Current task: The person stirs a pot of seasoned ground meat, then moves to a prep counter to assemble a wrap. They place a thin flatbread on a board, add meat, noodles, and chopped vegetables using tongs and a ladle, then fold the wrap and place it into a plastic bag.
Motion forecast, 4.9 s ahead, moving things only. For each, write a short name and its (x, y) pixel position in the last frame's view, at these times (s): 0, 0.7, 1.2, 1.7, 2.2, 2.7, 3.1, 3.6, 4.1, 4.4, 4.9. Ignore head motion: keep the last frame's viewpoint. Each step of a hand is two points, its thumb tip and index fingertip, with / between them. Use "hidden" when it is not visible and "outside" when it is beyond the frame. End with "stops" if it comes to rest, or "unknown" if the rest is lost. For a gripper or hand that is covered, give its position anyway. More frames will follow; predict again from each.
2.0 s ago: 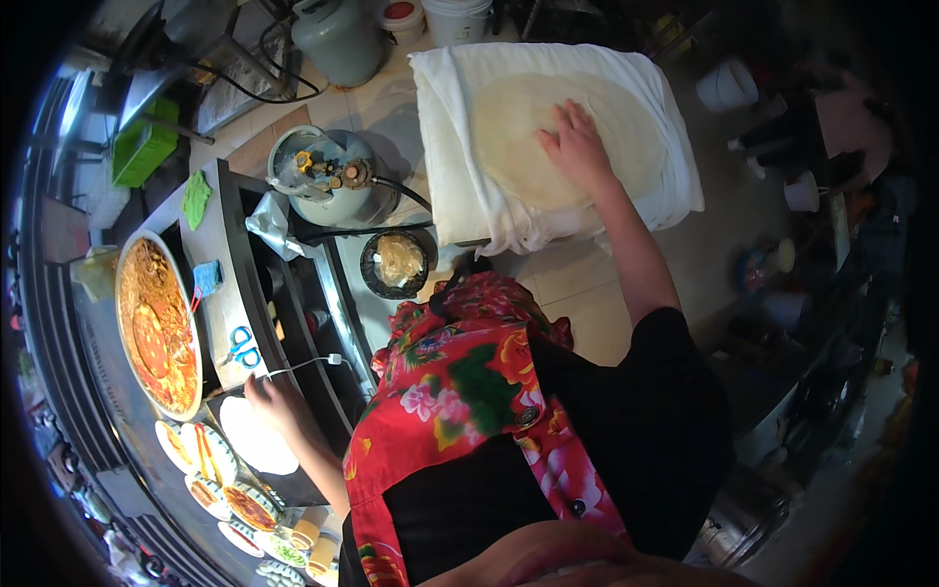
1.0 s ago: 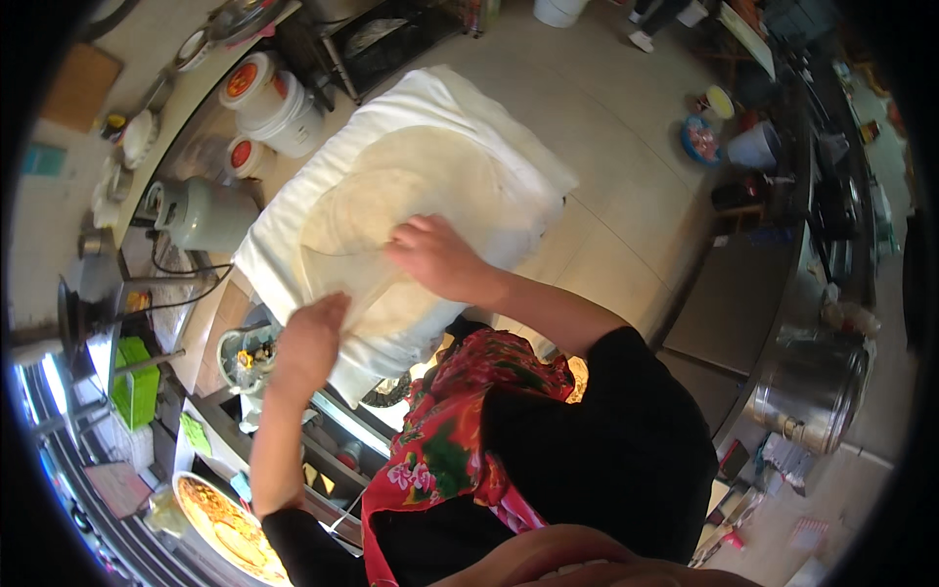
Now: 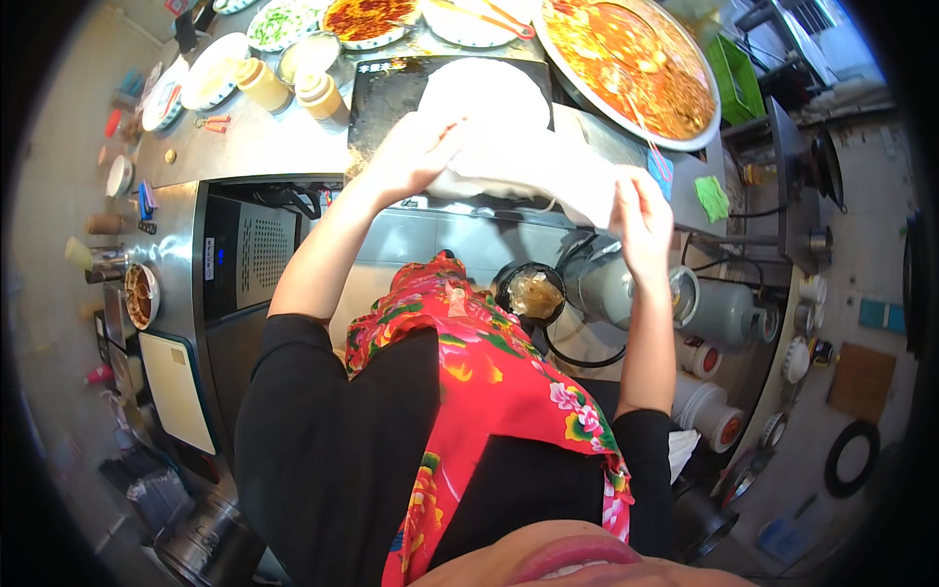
thin round flatbread: (521, 164) (453, 104) (501, 79) stops
metal tongs with red handles: (487, 16) (487, 16) outside (611, 45) (645, 28) (656, 23) (659, 29) (543, 57) (603, 40) (602, 36) (601, 29)
piece of sauce-covered meat: hidden hidden hidden hidden hidden hidden (631, 12) (483, 43) (459, 71) stops
left hand: (468, 139)/(466, 136) (407, 62)/(404, 59) (404, 50)/(404, 45) (410, 115)/(419, 106) (425, 118)/(436, 104) (417, 126)/(427, 109) (414, 132)/(426, 115) (412, 137)/(424, 121) (407, 141)/(417, 126) (407, 137)/(417, 120) (414, 139)/(424, 122)
right hand: (614, 187)/(606, 186) (481, 70)/(487, 68) (478, 0)/outside (638, 53)/(630, 43) (679, 43)/(665, 26) (685, 42)/(680, 25) (686, 49)/(681, 31) (585, 77)/(569, 53) (625, 49)/(620, 41) (604, 51)/(604, 50) (621, 38)/(617, 37)

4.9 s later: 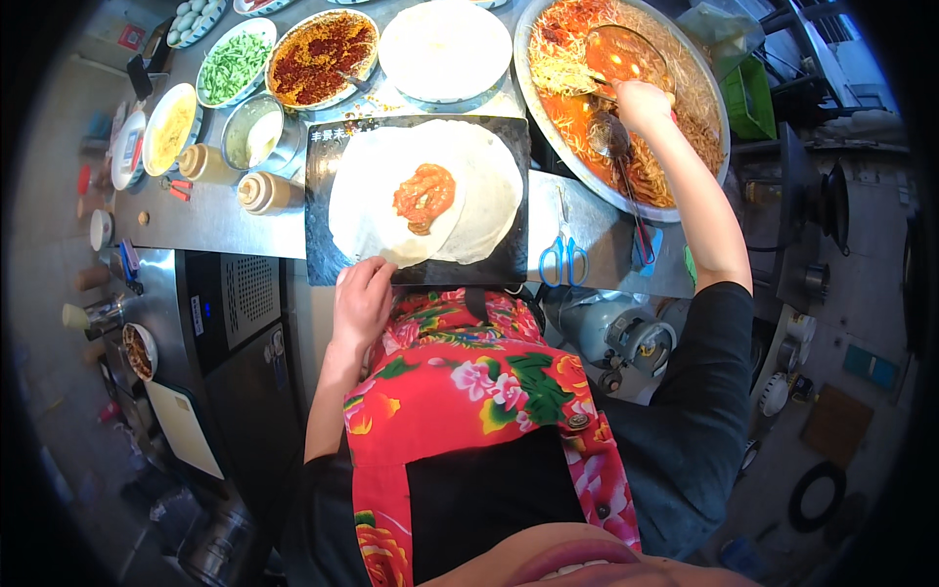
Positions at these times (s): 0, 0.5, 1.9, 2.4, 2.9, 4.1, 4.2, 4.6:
metal tongs with red handles: (605, 87) (580, 94) (591, 106) (609, 95) (586, 74) (440, 54) stops
left hand: (385, 282)/(393, 266) (397, 281)/(408, 267) (403, 279)/(413, 266) (403, 277)/(410, 264) (400, 278)/(404, 265) (448, 333)/(449, 329) (451, 334)/(451, 330) (427, 205)/(425, 208)
right hand: (628, 101)/(624, 97) (605, 102)/(605, 96) (619, 119)/(621, 120) (646, 108)/(643, 105) (608, 93)/(610, 73) (454, 350)/(454, 342) (454, 354)/(455, 347) (439, 365)/(440, 359)

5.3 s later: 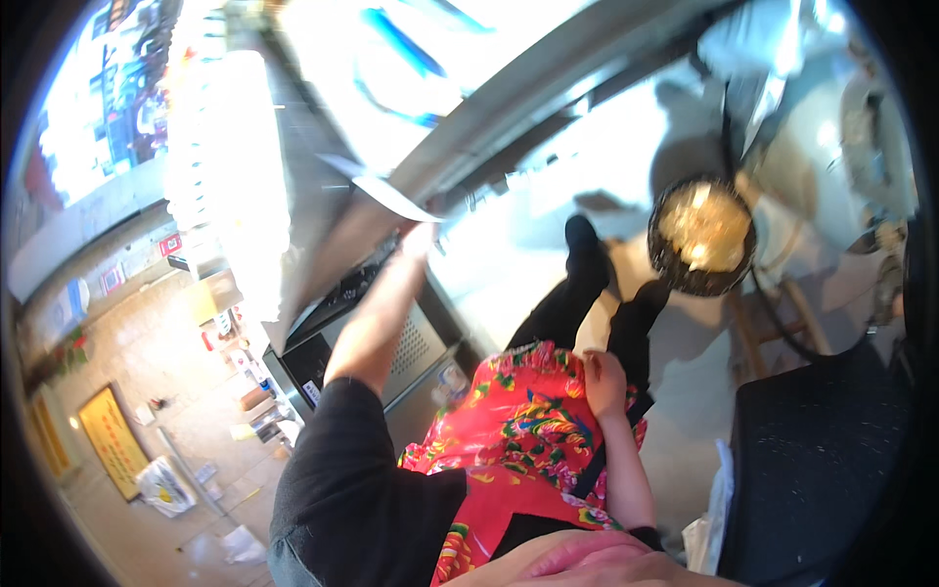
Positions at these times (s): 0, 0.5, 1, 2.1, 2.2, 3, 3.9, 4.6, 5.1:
metal tongs with red handles: (190, 75) (190, 75) (190, 75) (190, 75) (190, 75) (190, 75) (193, 56) (292, 101) (278, 106)
piece of sauce-covered meat: (235, 209) (235, 209) (235, 209) hidden hidden hidden (291, 181) (244, 188) (243, 201)
left hand: (434, 188)/(427, 180) (422, 386)/(399, 366) (264, 336)/(260, 304) (96, 238)/(94, 189) (101, 236)/(101, 182) (143, 239)/(138, 170) (275, 152)/(292, 142) (232, 173)/(237, 157) (242, 177)/(248, 180)
right hand: (590, 359)/(588, 351) (494, 364)/(496, 344) (247, 404)/(216, 379) (90, 308)/(74, 302) (92, 305)/(76, 300) (133, 319)/(129, 303) (167, 96)/(167, 59) (270, 159)/(280, 99) (255, 186)/(267, 109)

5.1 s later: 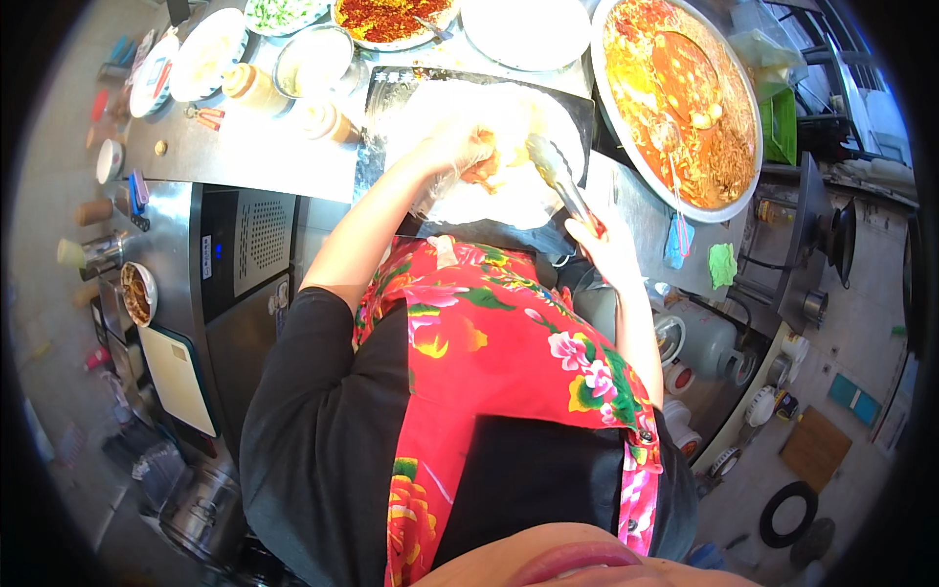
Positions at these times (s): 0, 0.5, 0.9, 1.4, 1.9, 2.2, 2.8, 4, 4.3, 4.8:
metal tongs with red handles: (565, 186) (542, 178) (542, 191) (548, 198) (561, 191) (549, 184) (553, 185) (537, 184) (546, 179) (548, 192)
left hand: (494, 145)/(491, 147) (504, 151)/(495, 158) (496, 145)/(492, 146) (492, 154)/(496, 145) (499, 149)/(498, 146) (497, 141)/(498, 138) (496, 124)/(496, 118) (499, 137)/(502, 125) (480, 128)/(484, 111) (481, 144)/(485, 139)

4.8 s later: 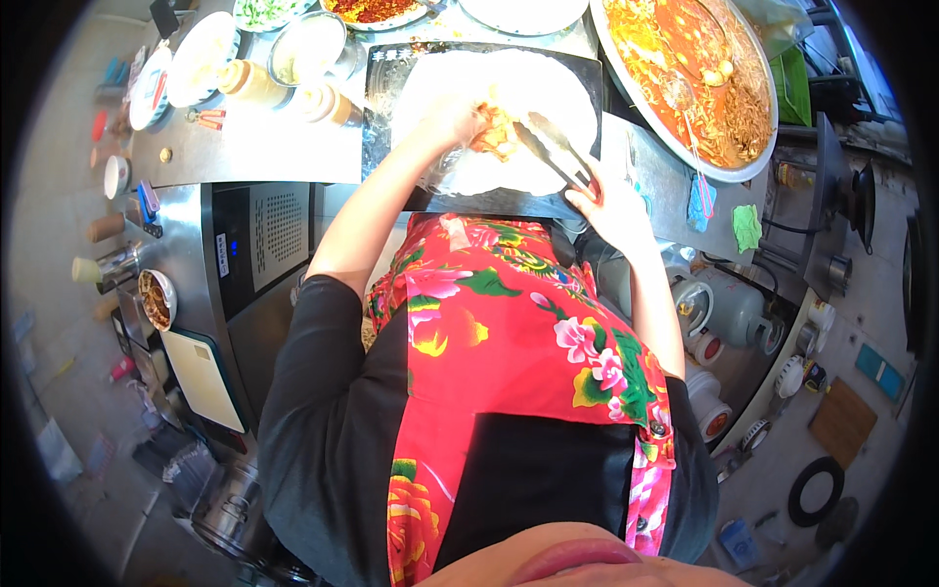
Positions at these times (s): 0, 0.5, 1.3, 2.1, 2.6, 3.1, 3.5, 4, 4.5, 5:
metal tongs with red handles: (556, 154) (553, 160) (541, 162) (568, 159) (566, 149) (553, 151) (540, 155) (545, 145) (526, 148) (547, 152)
piece of sauce-covered meat: (494, 131) (491, 125) (496, 121) (502, 126) (498, 122) (499, 123) (506, 120) (499, 121) (497, 112) (496, 123)
left hand: (483, 113)/(487, 108) (474, 109)/(478, 93) (496, 117)/(504, 114) (479, 126)/(479, 114) (487, 125)/(495, 96) (505, 118)/(509, 98) (492, 77)/(501, 82) (452, 68)/(490, 80) (475, 71)/(510, 88) (495, 109)/(503, 101)
right hand: (570, 197)/(580, 162) (570, 194)/(570, 164) (555, 204)/(554, 181) (585, 199)/(585, 165) (578, 183)/(579, 161) (567, 191)/(567, 163) (547, 189)/(554, 176) (558, 183)/(571, 162) (545, 181)/(549, 161) (557, 191)/(557, 181)

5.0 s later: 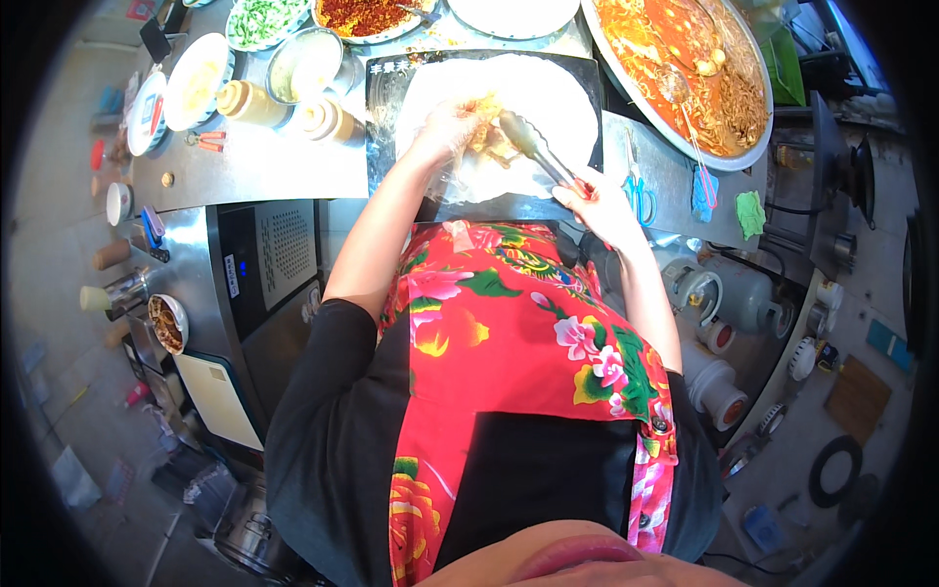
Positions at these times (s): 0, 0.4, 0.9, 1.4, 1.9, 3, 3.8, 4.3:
metal tongs with red handles: (543, 154) (564, 170) (582, 148) (582, 159) (579, 152) (558, 151) (722, 136) (724, 76)
piece of sauce-covered meat: (490, 129) (478, 129) (498, 138) (510, 135) (502, 129) (500, 129) (502, 110) (502, 110)
wire strainer ladle: (673, 87) (673, 87) (673, 87) (673, 87) (673, 87) (673, 87) (673, 87) (672, 61)
left hand: (489, 115)/(496, 107) (469, 108)/(467, 104) (510, 117)/(504, 119) (508, 120)/(504, 117) (517, 117)/(516, 110) (496, 129)/(498, 128) (585, 165)/(590, 148) (654, 145)/(656, 149)
right hand: (556, 193)/(556, 182) (582, 209)/(591, 173) (591, 191)/(592, 167) (597, 190)/(601, 162) (580, 190)/(581, 164) (577, 190)/(582, 159) (717, 159)/(735, 150) (737, 117)/(748, 91)

